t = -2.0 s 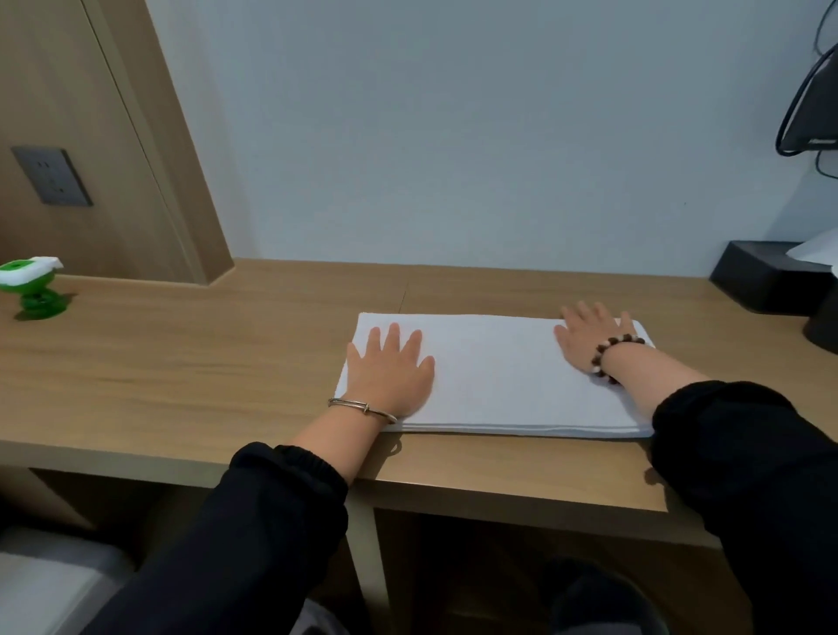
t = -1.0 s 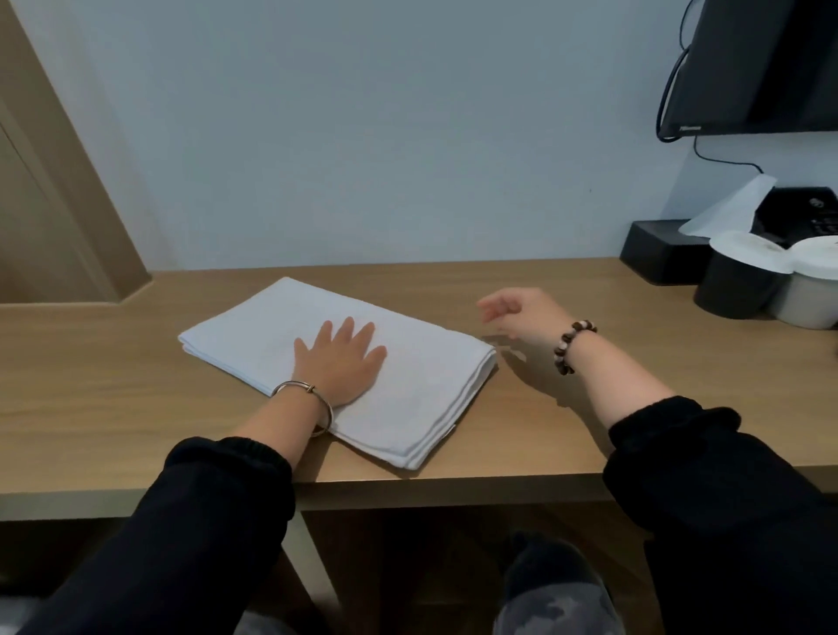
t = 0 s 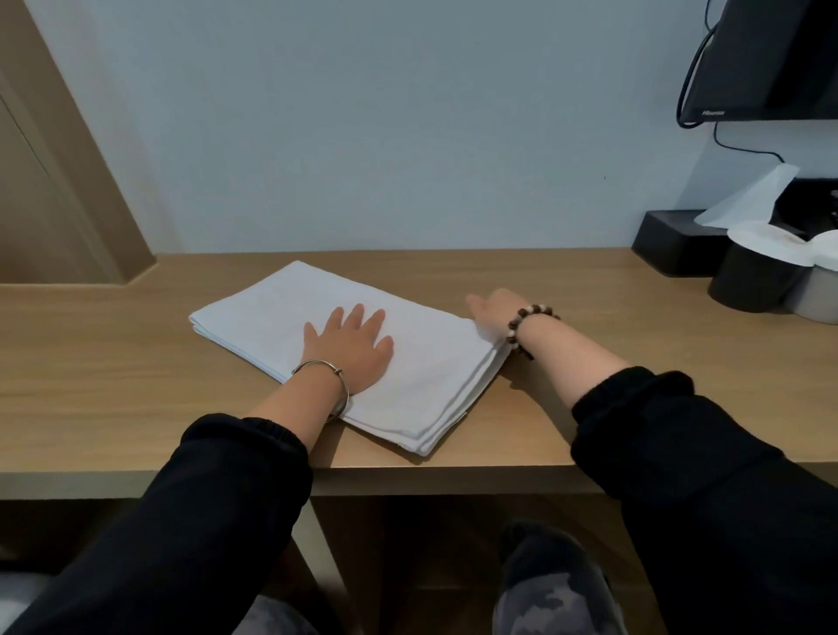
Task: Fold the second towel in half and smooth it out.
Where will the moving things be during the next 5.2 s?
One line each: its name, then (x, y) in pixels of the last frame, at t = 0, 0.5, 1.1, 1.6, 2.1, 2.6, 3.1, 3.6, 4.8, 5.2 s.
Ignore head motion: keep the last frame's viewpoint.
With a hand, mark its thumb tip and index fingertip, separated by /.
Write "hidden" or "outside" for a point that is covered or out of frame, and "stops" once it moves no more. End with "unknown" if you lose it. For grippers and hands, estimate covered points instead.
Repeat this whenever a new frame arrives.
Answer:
folded white towel: (354, 347) (348, 348) (344, 347) (344, 349) (343, 348) (336, 348) (342, 348) (345, 351) (403, 351) (401, 351)
left hand: (384, 333)/(380, 305) (385, 332)/(377, 304) (372, 328)/(362, 302) (372, 329)/(362, 303) (377, 325)/(381, 316) (402, 395)/(413, 358) (382, 378)/(411, 351) (419, 380)/(391, 390) (367, 346)/(376, 319) (315, 356)/(299, 327)
right hand: (476, 300)/(485, 330) (466, 305)/(486, 328) (417, 396)/(399, 382) (413, 413)/(417, 419) (410, 415)/(414, 404) (470, 368)/(470, 365) (464, 389)/(466, 389) (446, 349)/(451, 325) (413, 343)/(425, 316) (486, 341)/(493, 322)

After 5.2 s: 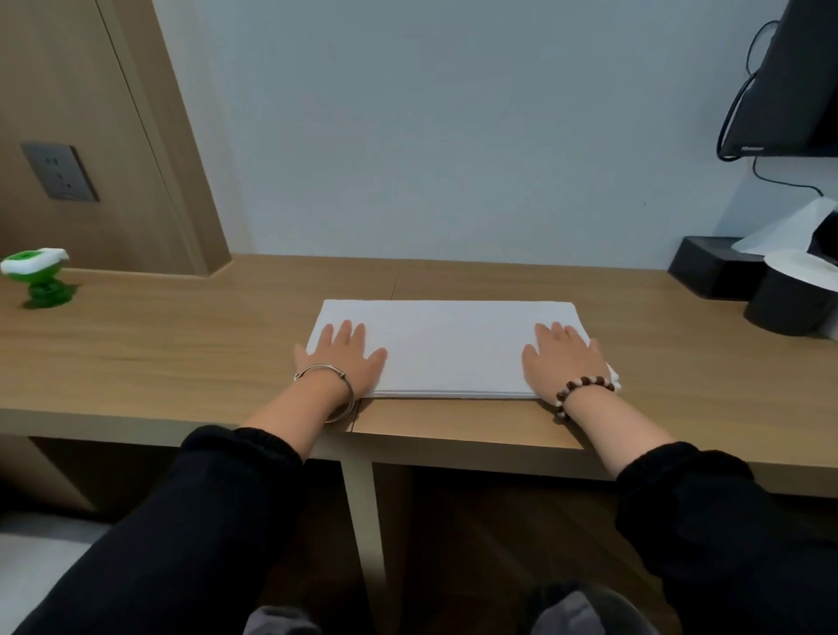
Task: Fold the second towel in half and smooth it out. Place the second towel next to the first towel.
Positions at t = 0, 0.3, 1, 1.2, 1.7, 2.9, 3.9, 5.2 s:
folded white towel: (452, 347) (452, 347) (451, 373) (452, 375) (335, 351) hidden hidden hidden
left hand: (377, 345)/(362, 321) (393, 326)/(389, 317) (405, 323)/(406, 321) (400, 323)/(403, 319) (237, 311)/(244, 315) unknown
right hand: (530, 342)/(536, 327) (514, 314)/(510, 279) (465, 329)/(482, 320) (466, 326)/(478, 317) (355, 292)/(361, 294) unknown

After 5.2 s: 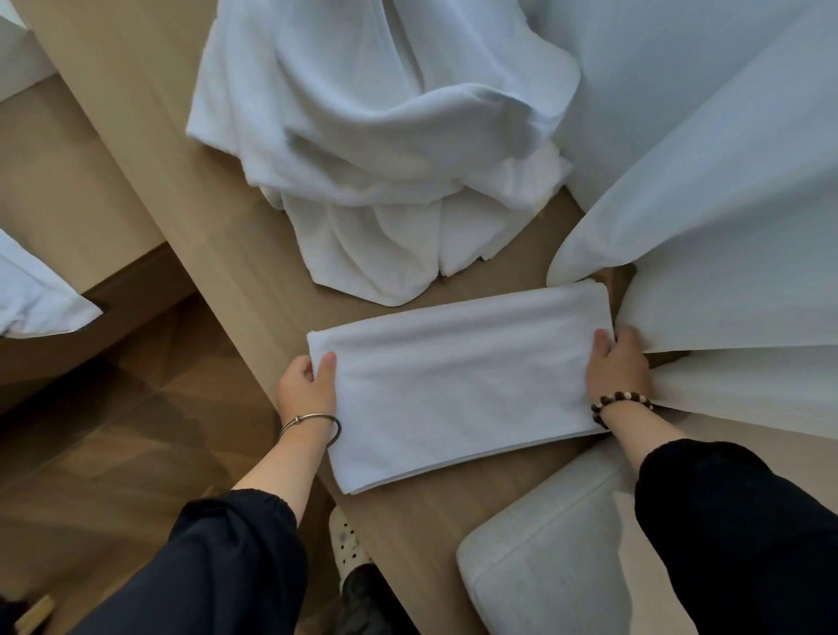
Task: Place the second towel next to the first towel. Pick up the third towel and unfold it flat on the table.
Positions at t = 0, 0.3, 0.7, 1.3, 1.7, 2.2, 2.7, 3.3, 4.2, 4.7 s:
large white towel: (393, 98) (393, 98) (393, 98) (393, 98) (393, 98) (393, 98) (393, 98) (409, 124) (406, 83) (450, 11)
left hand: (327, 352)/(330, 374) (325, 347)/(325, 347) (420, 370)/(423, 325) (410, 381)/(401, 331) (379, 383)/(366, 334) (435, 379)/(443, 300) (340, 126)/outside (333, 152)/(404, 49) outside unknown
right hand: (602, 328)/(607, 343) (588, 334)/(610, 321) (466, 360)/(462, 316) (451, 373)/(443, 331) (548, 354)/(563, 314) (510, 339)/(531, 279) (494, 122)/outside (455, 114)/(423, 73) outside unknown

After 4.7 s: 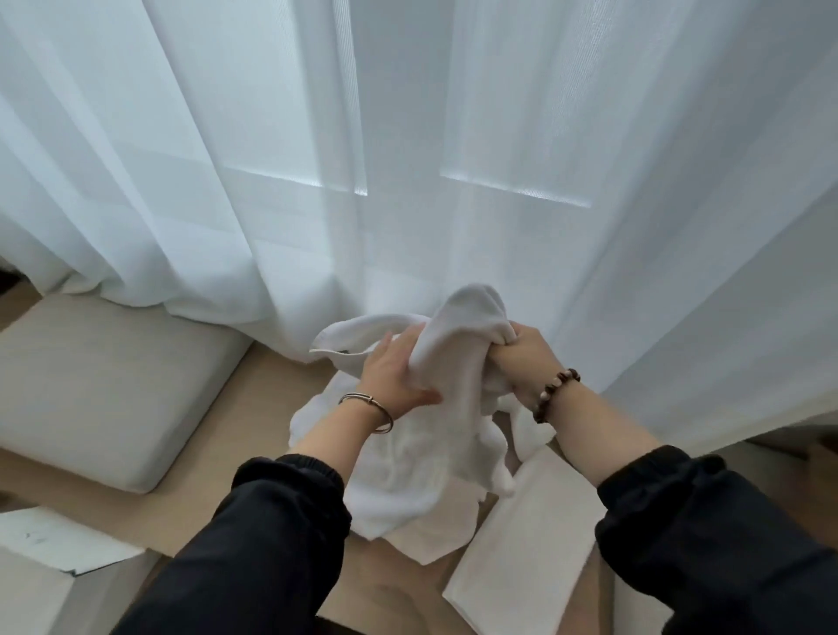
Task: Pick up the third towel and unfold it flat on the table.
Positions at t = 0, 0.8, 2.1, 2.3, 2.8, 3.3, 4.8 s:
large white towel: (426, 412) (510, 412) outside outside hidden hidden hidden
left hand: (441, 397)/(428, 328) (610, 283)/(565, 296) unknown
right hand: (485, 348)/(476, 350) (593, 352)/(628, 308) unknown

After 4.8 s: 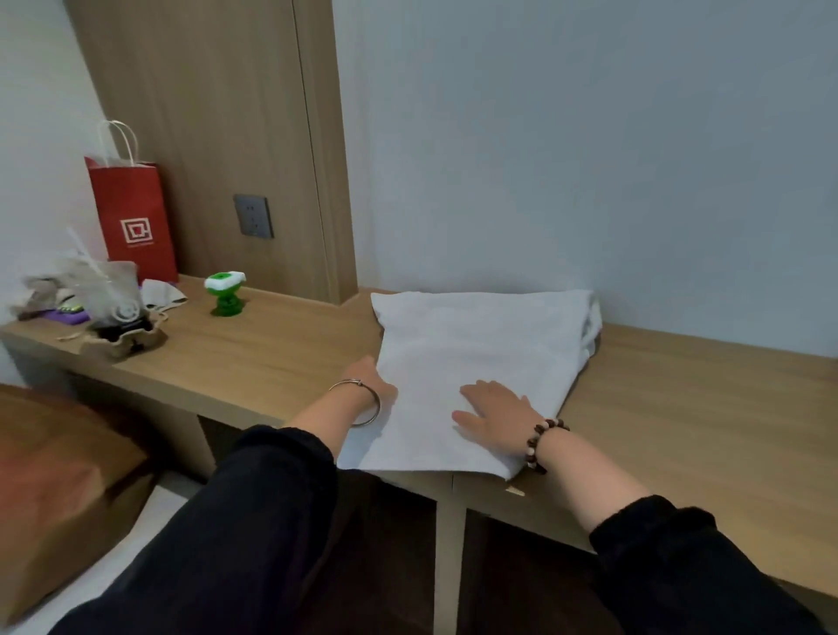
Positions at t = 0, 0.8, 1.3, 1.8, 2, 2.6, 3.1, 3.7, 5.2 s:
large white towel: (471, 373) (478, 356) (532, 384) (514, 396) (512, 402) (507, 411) (518, 422) (529, 455) (576, 467)
left hand: (388, 388)/(375, 378) (406, 279)/(426, 286) (470, 407)/(460, 382) (450, 417)/(437, 429) (446, 365)/(450, 379) (425, 378)/(419, 372) (342, 349)/(338, 346) (469, 409)/(455, 403) (481, 401)/(443, 403)
right hand: (450, 410)/(459, 390) (504, 301)/(510, 300) (589, 369)/(577, 306) (617, 381)/(612, 364) (604, 379)/(613, 336) (549, 396)/(536, 349) (655, 355)/(665, 342) (569, 412)/(567, 388) (552, 395)/(574, 380)

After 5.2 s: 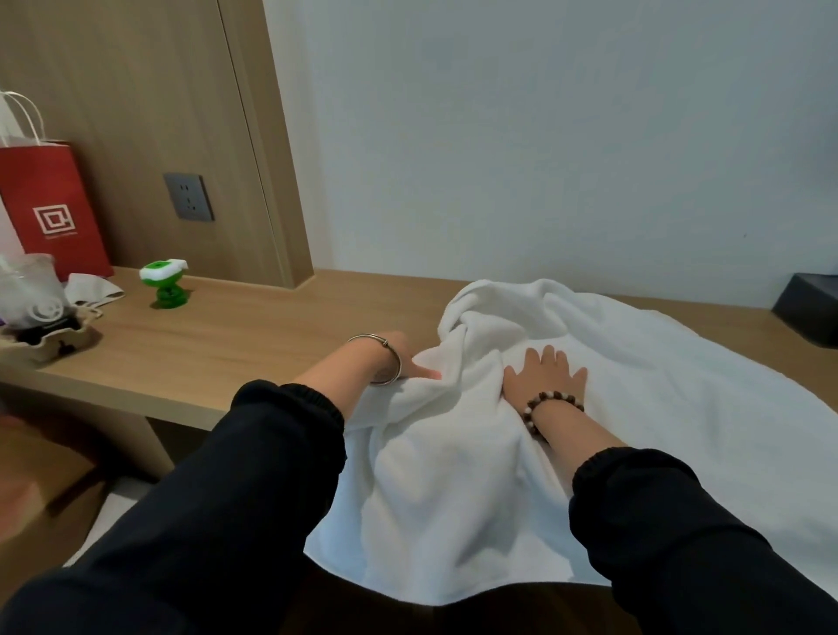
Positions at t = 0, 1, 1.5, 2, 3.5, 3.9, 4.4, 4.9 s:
large white towel: (537, 432) (522, 423) (500, 418) (480, 399) (495, 387) stops
left hand: (441, 376)/(403, 381) (419, 349)/(411, 358) (436, 374)/(418, 343) (426, 341)/(426, 321) (574, 351)/(561, 325) (561, 343)/(564, 320) (559, 385)/(548, 365) (570, 391)/(563, 362)
right hand: (511, 364)/(532, 348) (507, 369)/(530, 347) (507, 371)/(520, 348) (493, 352)/(510, 335) (635, 316)/(648, 307) (609, 350)/(613, 330) (600, 362)/(607, 344) (772, 436)/(801, 419)

